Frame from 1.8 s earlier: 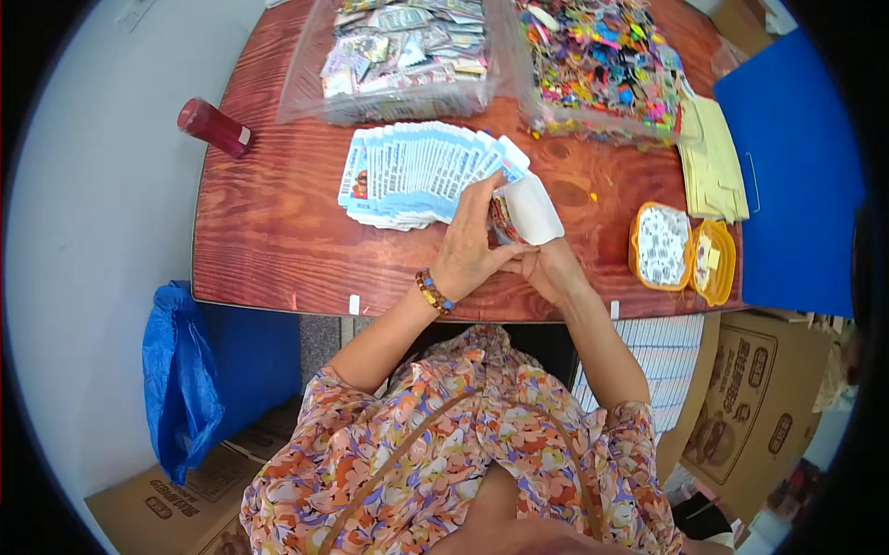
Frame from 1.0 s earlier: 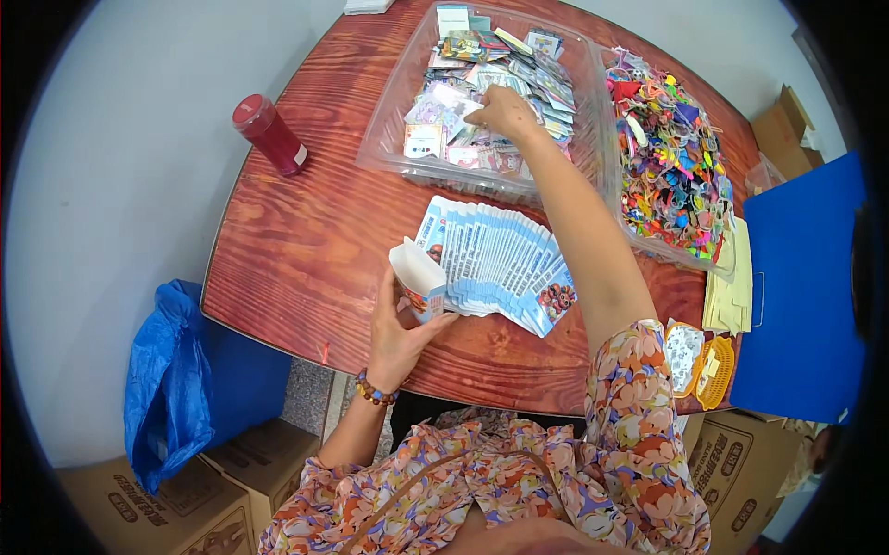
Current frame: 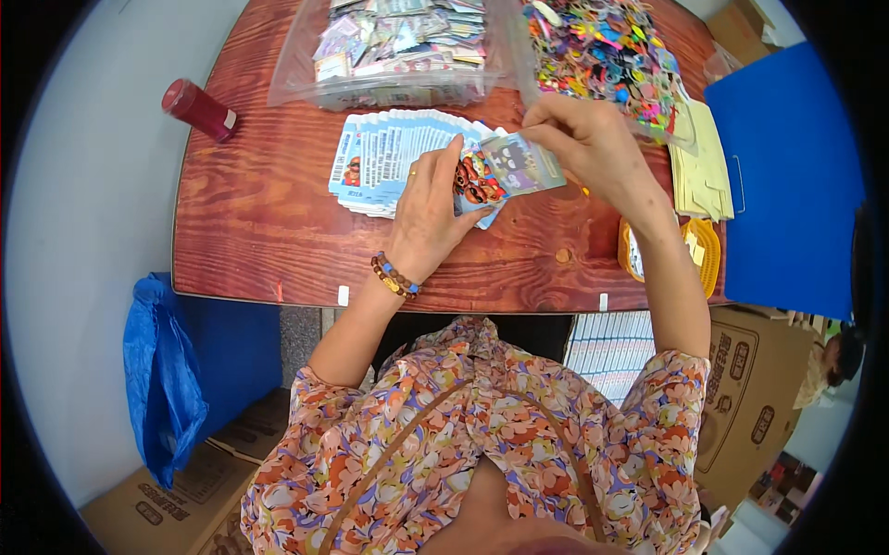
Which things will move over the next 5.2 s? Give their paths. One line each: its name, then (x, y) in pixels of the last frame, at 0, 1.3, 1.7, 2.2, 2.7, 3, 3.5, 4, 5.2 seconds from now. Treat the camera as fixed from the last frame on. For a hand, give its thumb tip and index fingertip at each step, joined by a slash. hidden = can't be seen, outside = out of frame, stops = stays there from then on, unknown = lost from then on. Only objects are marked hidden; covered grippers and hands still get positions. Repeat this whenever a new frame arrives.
light blue cartoon-printed box: (478, 180) (518, 153) (532, 146) (509, 159) (547, 168) (565, 197) (566, 220) (565, 237) (574, 246)
left hand: (484, 209)/(458, 137) (514, 191)/(497, 121) (533, 183)/(517, 115) (509, 195)/(490, 126) (535, 204)/(527, 137) (549, 229)/(556, 162) (557, 252)/(563, 187) (552, 267)/(563, 203) unknown
right hand: (530, 124)/(537, 126) (592, 71)/(587, 76) (553, 133)/(548, 124) (599, 39)/(601, 44) (644, 134)/(634, 140) (595, 191)/(600, 182) (616, 232)/(604, 214) (676, 216)/(676, 211) (654, 236)/(650, 239)

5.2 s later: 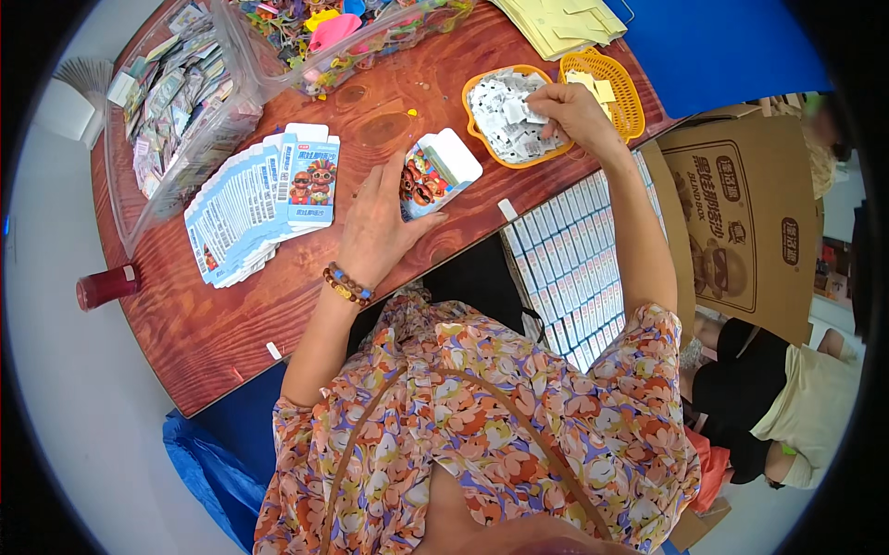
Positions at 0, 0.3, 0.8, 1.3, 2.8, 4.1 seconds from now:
light blue cartoon-printed box: (427, 179) (432, 179) (435, 175) (455, 168) (433, 169) (419, 159)
small pale packet with red picture: hidden hidden hidden hidden (605, 91) (445, 126)
right hand: (531, 103)/(531, 107) (534, 108)/(526, 106) (538, 108)/(534, 105) (534, 109)/(530, 114) (607, 77)/(609, 74) (468, 129)/(466, 125)

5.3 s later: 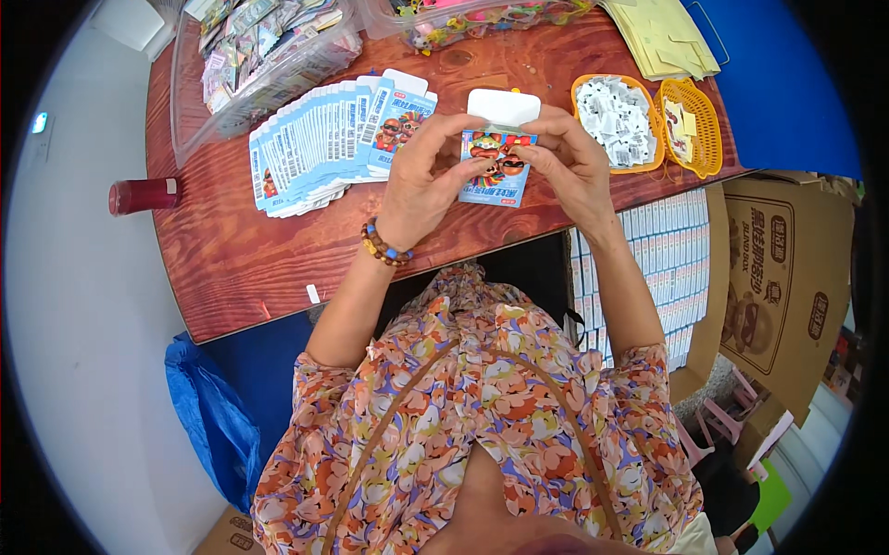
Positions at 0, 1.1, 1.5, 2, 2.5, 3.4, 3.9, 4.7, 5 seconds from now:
light blue cartoon-printed box: (497, 162) (500, 193) (502, 196) (503, 204) (508, 204) (535, 221) (653, 277) hidden hidden
left hand: (480, 159)/(473, 119) (495, 188)/(471, 138) (495, 187)/(475, 142) (499, 197)/(492, 149) (499, 192)/(497, 156) (526, 214)/(530, 182) (585, 262)/(601, 217) (409, 170)/(408, 143) (386, 126)/(349, 90)
right hand: (523, 152)/(523, 126) (522, 161)/(506, 149) (529, 171)/(517, 153) (530, 186)/(519, 165) (537, 191)/(527, 163) (559, 215)/(555, 175) (666, 292)/(665, 275) (673, 339)/(677, 339) (711, 343)/(717, 343)

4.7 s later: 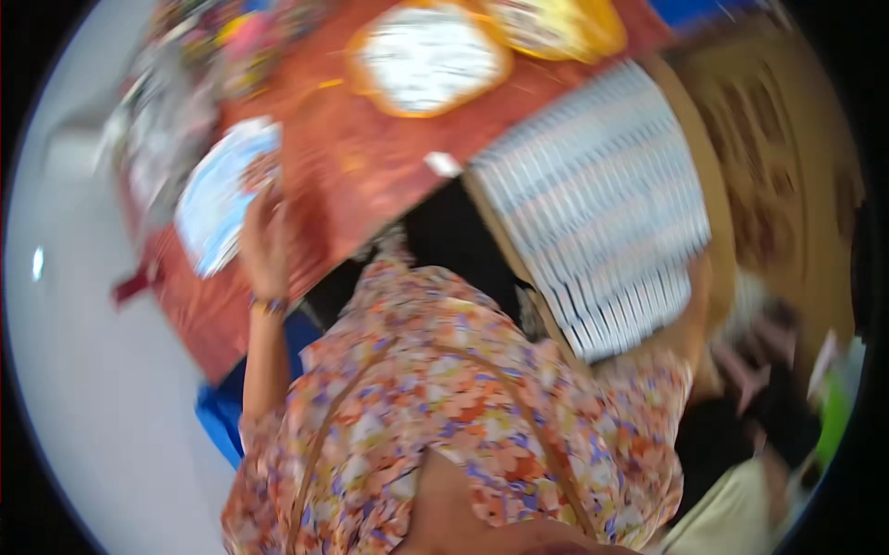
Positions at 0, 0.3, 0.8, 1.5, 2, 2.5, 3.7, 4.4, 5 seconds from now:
light blue cartoon-printed box: (260, 169) (255, 173) (258, 178) (274, 187) (303, 201) (300, 222) (317, 222) (321, 223) (312, 224)
left hand: (280, 207)/(271, 185) (258, 176)/(216, 165) (249, 188)/(221, 172) (303, 210)/(242, 182) (302, 205)/(269, 177) (303, 224)/(275, 192) (320, 223)/(275, 182) (311, 215)/(290, 180) (300, 217)/(284, 191)
right hand: (688, 255)/(693, 253) (727, 250)/(735, 247) (537, 113)/(521, 87) (288, 154)/(287, 145) (310, 166)/(299, 154) (295, 173)/(289, 170) (302, 188)/(294, 177) (322, 189)/(293, 177) (315, 189)/(292, 178)

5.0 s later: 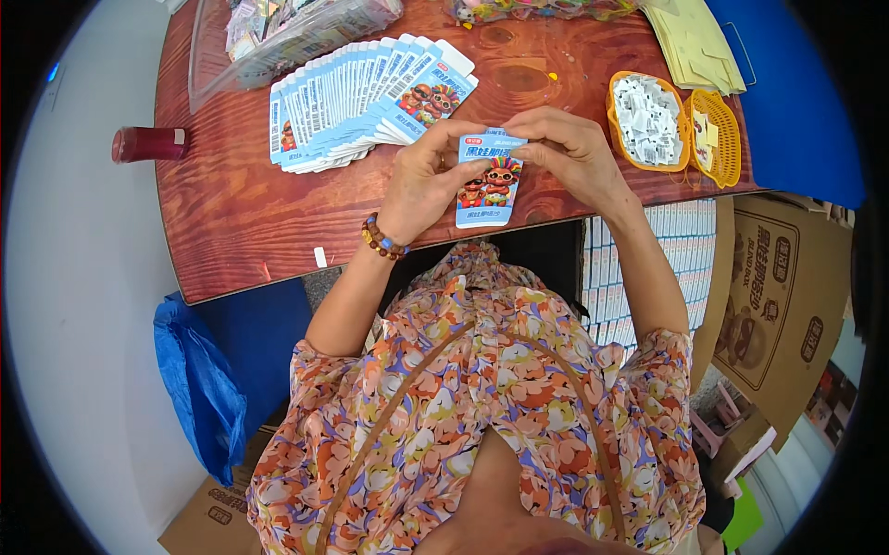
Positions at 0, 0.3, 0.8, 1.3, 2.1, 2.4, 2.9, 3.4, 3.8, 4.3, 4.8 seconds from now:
light blue cartoon-printed box: (489, 178) (486, 159) (392, 98) (319, 107) (311, 130) (309, 127) (345, 90) (422, 73) (439, 62) (441, 91) (472, 72)
purple card packet: hidden hidden hidden hidden hidden hidden outside (433, 30) hidden hidden hidden
bright pink plastic toy: outside outside outside outside outside outside outside outside outside outside (507, 53)
left hand: (486, 164)/(482, 130) (462, 135)/(452, 97) (403, 84)/(374, 62) (348, 101)/(314, 81) (340, 143)/(296, 107) (337, 143)/(292, 111) (379, 115)/(315, 84) (458, 100)/(386, 43) (461, 99)/(404, 37) (464, 131)/(410, 65) (479, 115)/(443, 44)
right hand: (521, 151)/(505, 126) (512, 122)/(498, 107) (458, 91)/(445, 87) (408, 91)/(392, 65) (341, 9)/outside (329, 13)/outside outside (478, 16)/outside (456, 76)/(454, 47) outside (527, 31)/(531, 31)

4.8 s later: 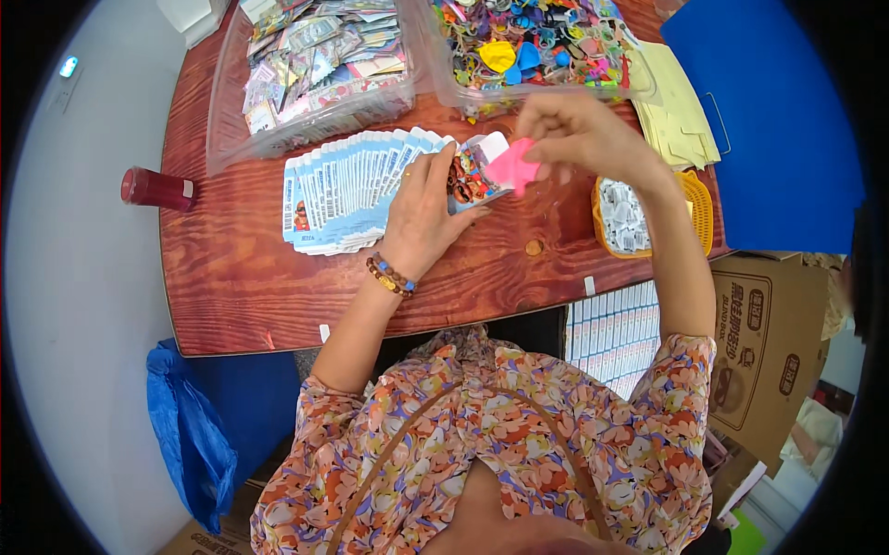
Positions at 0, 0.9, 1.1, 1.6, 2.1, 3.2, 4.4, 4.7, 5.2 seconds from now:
light blue cartoon-printed box: (475, 173) (463, 186) (459, 192) (491, 167) (512, 180) (455, 191) (482, 189) (462, 204) (479, 228)
translucent ring-shaped toy: hidden hidden (595, 37) (599, 67) (535, 183) hidden hidden hidden hidden
cream oval plastic toy: hidden hidden hidden hidden hidden (533, 157) (533, 157) (519, 147) (463, 151)
left hand: (478, 212)/(452, 145) (473, 220)/(437, 158) (471, 227)/(436, 162) (494, 205)/(463, 141) (516, 216)/(493, 149) (466, 225)/(430, 168) (487, 225)/(456, 166) (475, 236)/(439, 178) (491, 259)/(463, 197)
right hand: (530, 145)/(533, 144) (577, 42)/(572, 44) (604, 37)/(613, 39) (605, 67)/(602, 79) (547, 168)/(534, 163) (537, 184)/(542, 174) (544, 152)/(531, 143) (519, 151)/(531, 149) (624, 127)/(621, 131)

